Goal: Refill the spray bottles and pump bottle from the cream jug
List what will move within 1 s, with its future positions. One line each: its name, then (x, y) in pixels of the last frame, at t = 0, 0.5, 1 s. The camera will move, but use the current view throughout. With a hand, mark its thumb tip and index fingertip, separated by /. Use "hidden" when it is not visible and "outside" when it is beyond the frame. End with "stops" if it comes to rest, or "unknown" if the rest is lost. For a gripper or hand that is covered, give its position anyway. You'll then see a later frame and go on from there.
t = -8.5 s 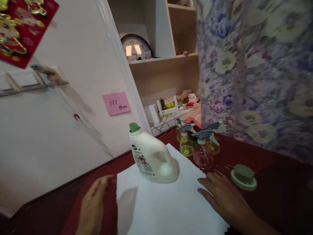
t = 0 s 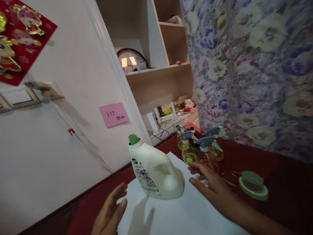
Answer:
cream jug with green spout: (154, 170) (153, 170) (151, 177)
right hand: (191, 178)/(188, 166) (167, 170)/(163, 162) (167, 171)/(163, 164)

